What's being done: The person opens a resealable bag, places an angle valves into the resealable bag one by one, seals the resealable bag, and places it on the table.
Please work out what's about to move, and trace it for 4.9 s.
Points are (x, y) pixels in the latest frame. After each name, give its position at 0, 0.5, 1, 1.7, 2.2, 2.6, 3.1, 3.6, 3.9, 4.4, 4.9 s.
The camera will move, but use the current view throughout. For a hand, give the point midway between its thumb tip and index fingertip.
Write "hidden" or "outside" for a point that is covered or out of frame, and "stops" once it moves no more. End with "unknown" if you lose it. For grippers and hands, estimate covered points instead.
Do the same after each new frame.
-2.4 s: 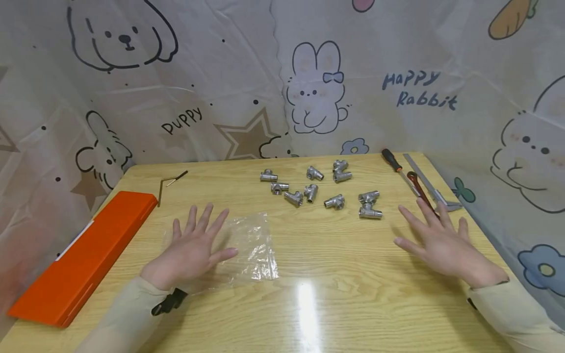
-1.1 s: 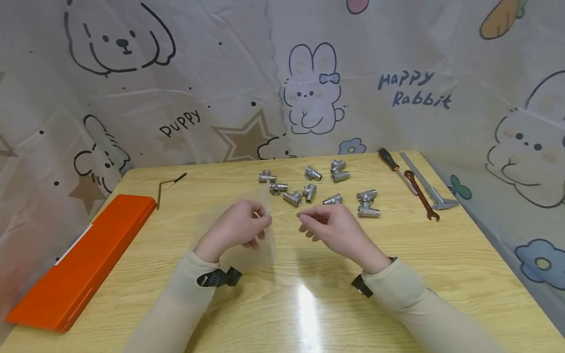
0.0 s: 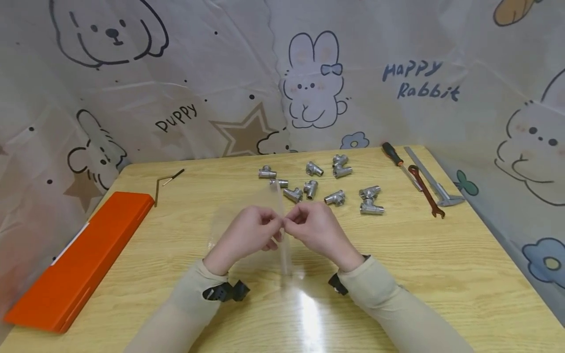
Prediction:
clear resealable plastic bag: (254, 235) (267, 223) (259, 215) (265, 196) (265, 211) (266, 219) (255, 229) (262, 223) (262, 230) (270, 242) (267, 249)
left hand: (283, 225) (257, 215) (270, 215) (247, 200) (255, 201) (239, 208) (229, 219) (242, 209) (248, 226) (263, 237) (266, 241)
right hand: (284, 223) (302, 211) (274, 221) (293, 214) (287, 209) (293, 213) (292, 217) (293, 214) (289, 218) (291, 224) (306, 220)

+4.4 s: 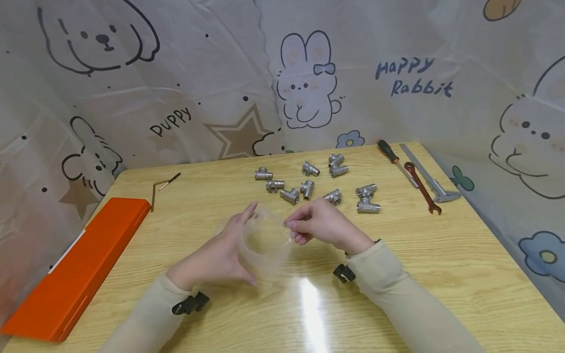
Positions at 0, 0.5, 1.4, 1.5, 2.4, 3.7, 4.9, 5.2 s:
clear resealable plastic bag: (260, 245) (258, 251) (240, 254) (239, 253) (243, 250) (232, 255) (239, 253) (238, 253)
chrome angle valve: (263, 175) (263, 175) (263, 175) (259, 175) (283, 175) (244, 255) stops
left hand: (259, 239) (262, 243) (245, 249) (245, 249) (252, 247) (257, 252) (253, 251) (252, 252)
right hand: (287, 225) (301, 220) (261, 174) (261, 175) (285, 180) (247, 258) (280, 176) (274, 178)

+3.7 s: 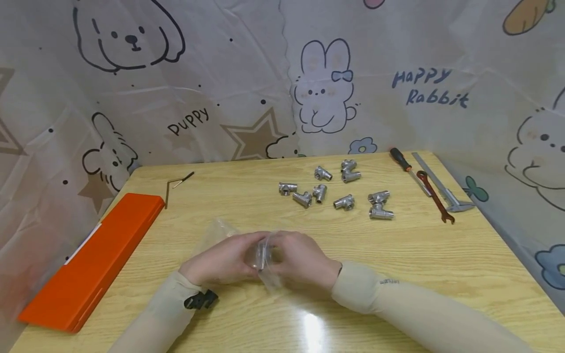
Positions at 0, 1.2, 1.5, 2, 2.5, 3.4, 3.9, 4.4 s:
chrome angle valve: (288, 188) (288, 188) (288, 188) (286, 188) (294, 170) (278, 255) (265, 257) (257, 259)
right hand: (262, 259) (294, 179) (287, 180) (286, 185) (292, 174) (276, 254) (268, 258) (265, 258)

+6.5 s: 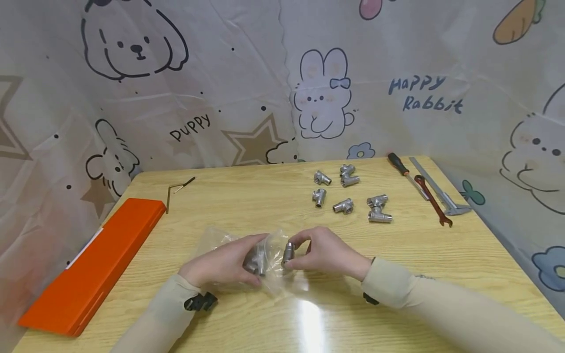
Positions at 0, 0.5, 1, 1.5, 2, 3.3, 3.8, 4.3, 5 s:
chrome angle valve: (289, 255) (263, 256) hidden hidden hidden hidden hidden hidden hidden
chrome angle valve: (319, 197) (319, 197) (319, 197) (319, 197) (319, 196) (285, 258) (262, 261) hidden hidden
right hand: (286, 255) (258, 260) (273, 252) (324, 193) (321, 202) (286, 259) (263, 262) (278, 252) (335, 200)

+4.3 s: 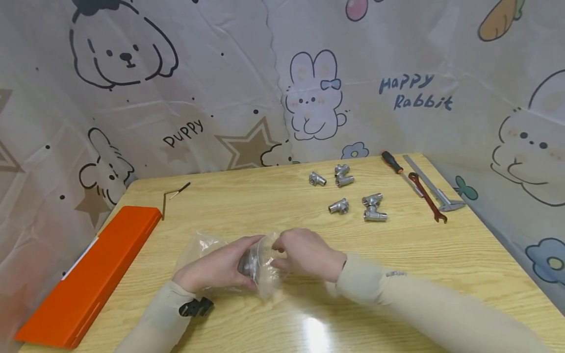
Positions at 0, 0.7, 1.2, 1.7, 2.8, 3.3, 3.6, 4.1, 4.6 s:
chrome angle valve: (339, 206) (339, 206) (336, 208) (343, 210) (269, 263) (258, 263) (256, 262) hidden hidden
right hand: (274, 254) (330, 200) (329, 205) (337, 205) (269, 262) (257, 265) (256, 263) (306, 208) (321, 174)

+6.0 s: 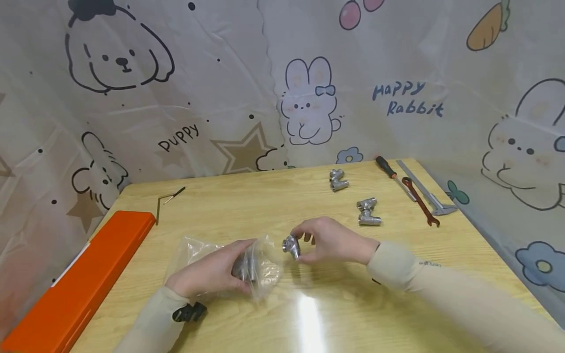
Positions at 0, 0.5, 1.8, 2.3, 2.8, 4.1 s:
chrome angle valve: (291, 246) (248, 264) hidden hidden hidden hidden
chrome angle valve: (369, 220) (369, 220) (369, 220) (366, 219) (367, 219) (246, 261)
right hand: (293, 247) (249, 267) (373, 214) (366, 221) (365, 226) (243, 264)

